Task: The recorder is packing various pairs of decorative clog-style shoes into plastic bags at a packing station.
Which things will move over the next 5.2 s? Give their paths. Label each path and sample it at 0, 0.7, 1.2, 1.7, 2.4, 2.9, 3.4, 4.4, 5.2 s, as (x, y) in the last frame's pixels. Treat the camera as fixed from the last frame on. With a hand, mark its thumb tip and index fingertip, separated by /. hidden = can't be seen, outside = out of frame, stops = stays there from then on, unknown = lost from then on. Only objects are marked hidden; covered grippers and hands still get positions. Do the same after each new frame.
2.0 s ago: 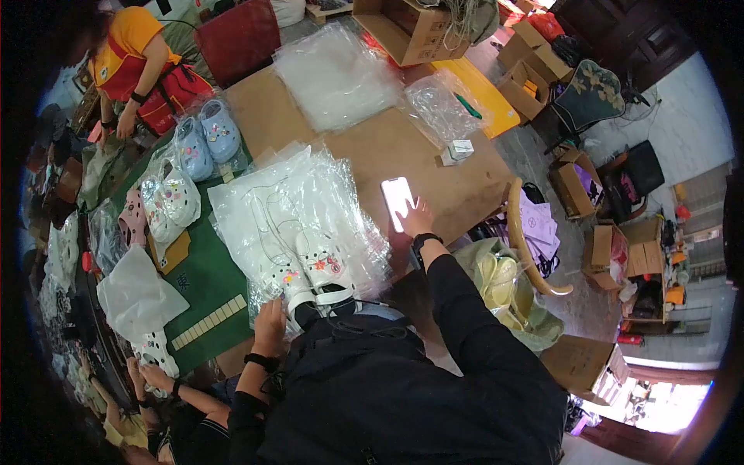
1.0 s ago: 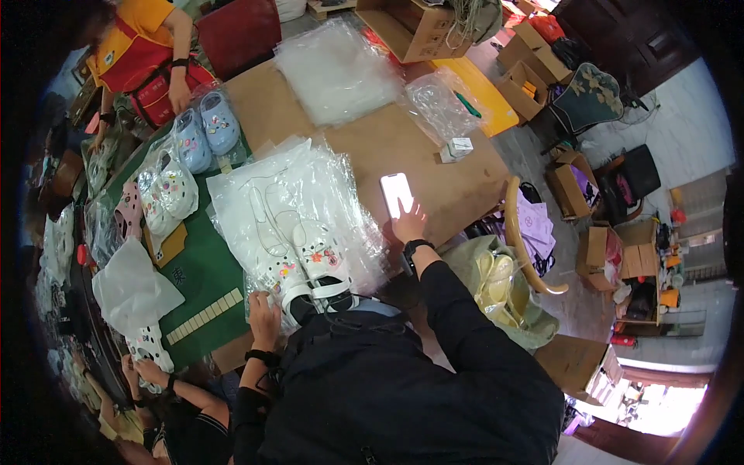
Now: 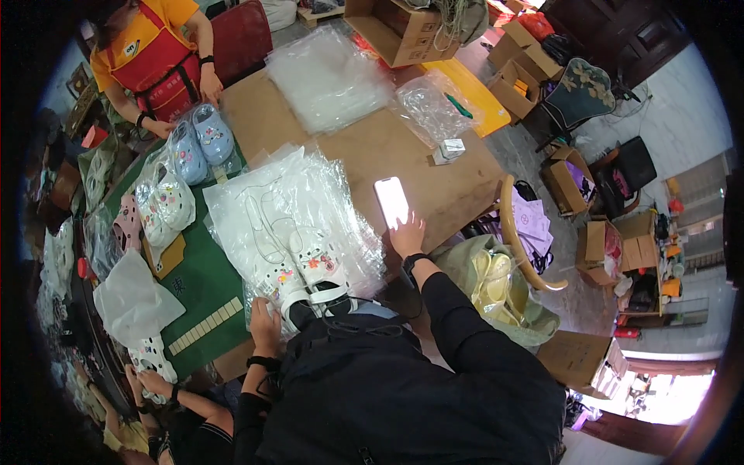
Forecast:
pair of white clogs with charms: (301, 277) (301, 277) (301, 277) (301, 277) (301, 277) (301, 277) (301, 277) (303, 286) (265, 262)
clear plastic packing bag: (277, 229) (277, 229) (277, 229) (277, 229) (277, 229) (277, 229) (277, 229) (277, 233) (254, 211)
left hand: (274, 313)/(266, 302) (273, 312)/(263, 302) (273, 310)/(264, 299) (275, 312)/(265, 304) (274, 310)/(268, 310) (273, 311)/(267, 310) (272, 310)/(266, 308) (272, 307)/(267, 300) (219, 274)/(222, 275)
right hand: (393, 227)/(398, 217) (378, 232)/(383, 215) (389, 228)/(396, 212) (382, 232)/(389, 217) (337, 267)/(331, 254) (392, 225)/(401, 211) (375, 236)/(377, 223) (342, 260)/(338, 246) (319, 218)/(317, 211)

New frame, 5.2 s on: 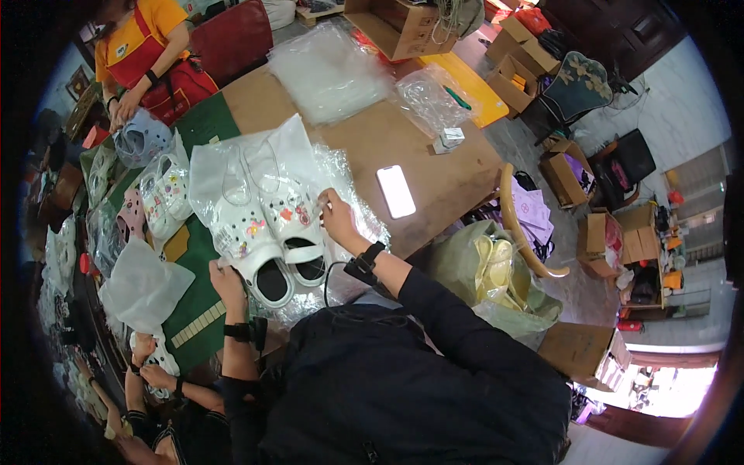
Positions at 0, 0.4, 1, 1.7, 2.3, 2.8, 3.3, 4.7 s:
pair of white clogs with charms: (271, 244) (284, 249) (287, 262) (277, 252) (271, 202) (281, 233) (295, 243) (286, 252)
clear plastic packing bag: (260, 195) (269, 206) (272, 211) (266, 205) (272, 198) (281, 224) (293, 237) (289, 252)
left hand: (224, 261)/(227, 262) (239, 266)/(243, 266) (251, 272)/(255, 271) (231, 265)/(234, 266) (220, 245)/(223, 251) (248, 269)/(246, 269) (262, 274)/(262, 278) (227, 283)/(229, 294)
right hand: (324, 205)/(322, 198) (328, 216)/(328, 203) (315, 238)/(329, 232) (315, 225)/(318, 232) (328, 165)/(331, 177) (323, 195)/(329, 205) (338, 217)/(334, 232) (340, 219)/(349, 237)

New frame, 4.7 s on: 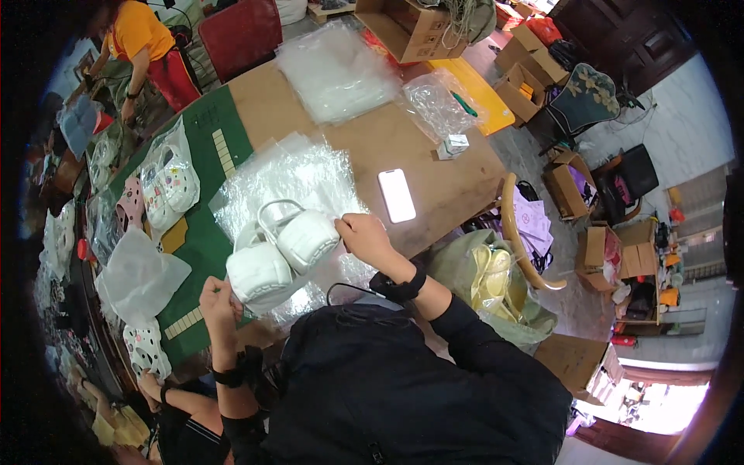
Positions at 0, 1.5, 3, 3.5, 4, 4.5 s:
pair of white clogs with charms: (282, 253) (294, 265) (286, 269) (272, 255) (274, 254) (275, 226)
clear plastic packing bag: (285, 253) (295, 248) (287, 265) (275, 260) (276, 253) (290, 227)
left hand: (222, 281)/(224, 293) (239, 286)/(240, 282) (229, 277)/(228, 280) (195, 277)/(200, 284) (176, 263)/(186, 270) (238, 266)/(239, 262)
right hand: (339, 223)/(347, 241) (342, 250)/(328, 227) (324, 231)/(331, 229) (329, 206)/(335, 206) (326, 176)/(331, 176) (355, 167)/(358, 170)

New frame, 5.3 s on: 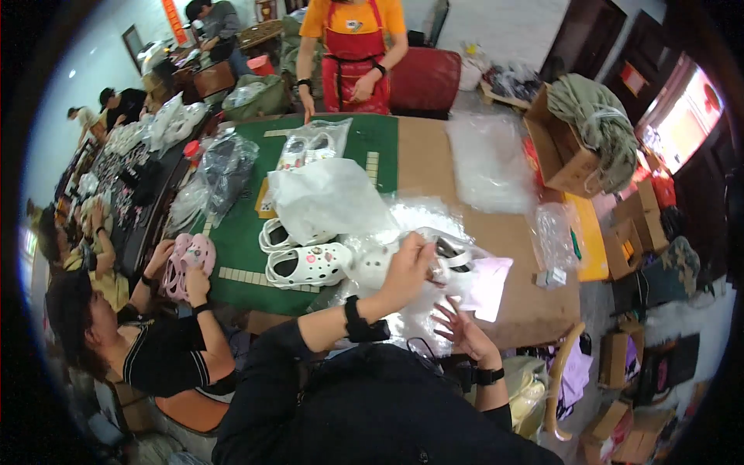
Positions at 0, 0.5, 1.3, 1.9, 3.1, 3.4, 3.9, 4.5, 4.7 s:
pair of white clogs with charms: (407, 262) (404, 249) (391, 254) (381, 252) (360, 249) (365, 246) (384, 238) (392, 256) (410, 254)
clear plastic packing bag: (430, 265) (420, 233) (408, 236) (394, 232) (370, 222) (376, 219) (397, 214) (400, 227) (415, 235)
left hand: (429, 248)/(425, 252) (453, 242)/(449, 244) (442, 256)/(439, 260) (430, 256)/(427, 258) (422, 241)/(421, 244) (430, 253)/(426, 257) (437, 239)/(432, 240) (433, 240)/(432, 221) (422, 277)/(423, 273)

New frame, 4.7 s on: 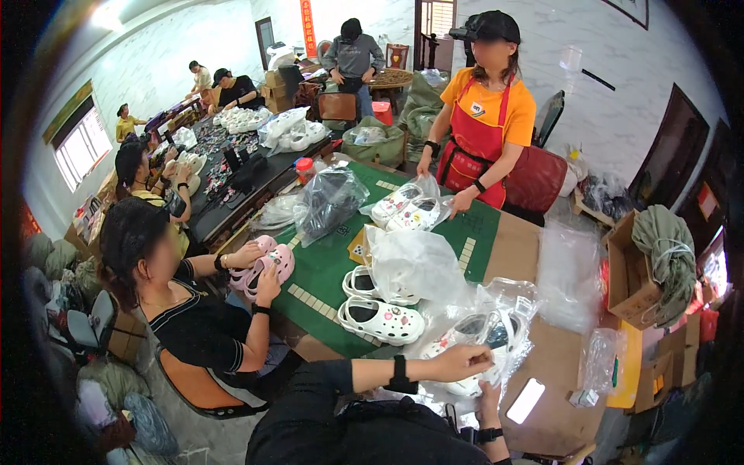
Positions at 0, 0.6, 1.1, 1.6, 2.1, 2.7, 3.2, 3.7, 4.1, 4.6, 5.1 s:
pair of white clogs with charms: (477, 343) (514, 325) (506, 301) (515, 260) (454, 232) stops
clear plastic packing bag: (488, 328) (520, 314) (512, 293) (517, 254) (457, 226) stops
frosted bag with printed logo: (414, 263) (414, 263) (414, 263) (414, 263) (414, 263) (414, 263) (417, 246) (428, 284) (411, 298) (435, 315) (437, 322)
left hand: (485, 367)/(487, 363) (427, 377)/(444, 372) (425, 379)/(436, 376) (437, 381)/(432, 361) (429, 379)/(440, 372) (420, 385)/(431, 379) (416, 389)/(430, 379) (418, 338)/(400, 309) (420, 329)/(401, 290) (421, 318)/(417, 294) (422, 314)/(406, 276)
right hand: (481, 383)/(492, 368) (522, 360)/(524, 349) (522, 316)/(516, 312) (525, 279)/(525, 278) (454, 302)/(442, 299) (438, 297)/(440, 292) (424, 286)/(427, 265) (498, 324)/(493, 300) (494, 343)/(482, 321) (510, 365)/(495, 352) (520, 382)/(503, 370)

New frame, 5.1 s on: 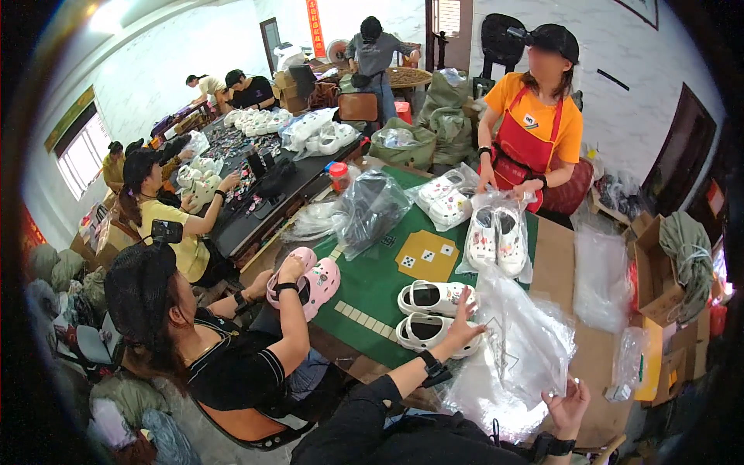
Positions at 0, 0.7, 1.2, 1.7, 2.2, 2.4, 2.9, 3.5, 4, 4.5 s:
frosted bag with printed logo: (521, 337) (525, 366) (545, 378) (576, 386) (600, 389) (609, 377) (580, 380) (592, 382) (609, 389) (560, 375)
left hand: (489, 327)/(468, 289) (476, 333)/(474, 317) (511, 345)/(499, 319) (544, 348)/(534, 318) (530, 340)/(522, 306) (533, 321)/(520, 281) (490, 405)/(504, 377) (468, 376)/(484, 358) (484, 390)/(488, 371) (464, 356)/(461, 354)
right hand: (584, 382)/(570, 374) (594, 367)/(583, 359) (544, 388)/(558, 373) (529, 394)/(527, 384) (556, 395)/(557, 386) (566, 386)/(572, 370) (547, 384)/(557, 369) (537, 390)/(532, 386) (499, 386)/(497, 375) (524, 372)/(527, 371)

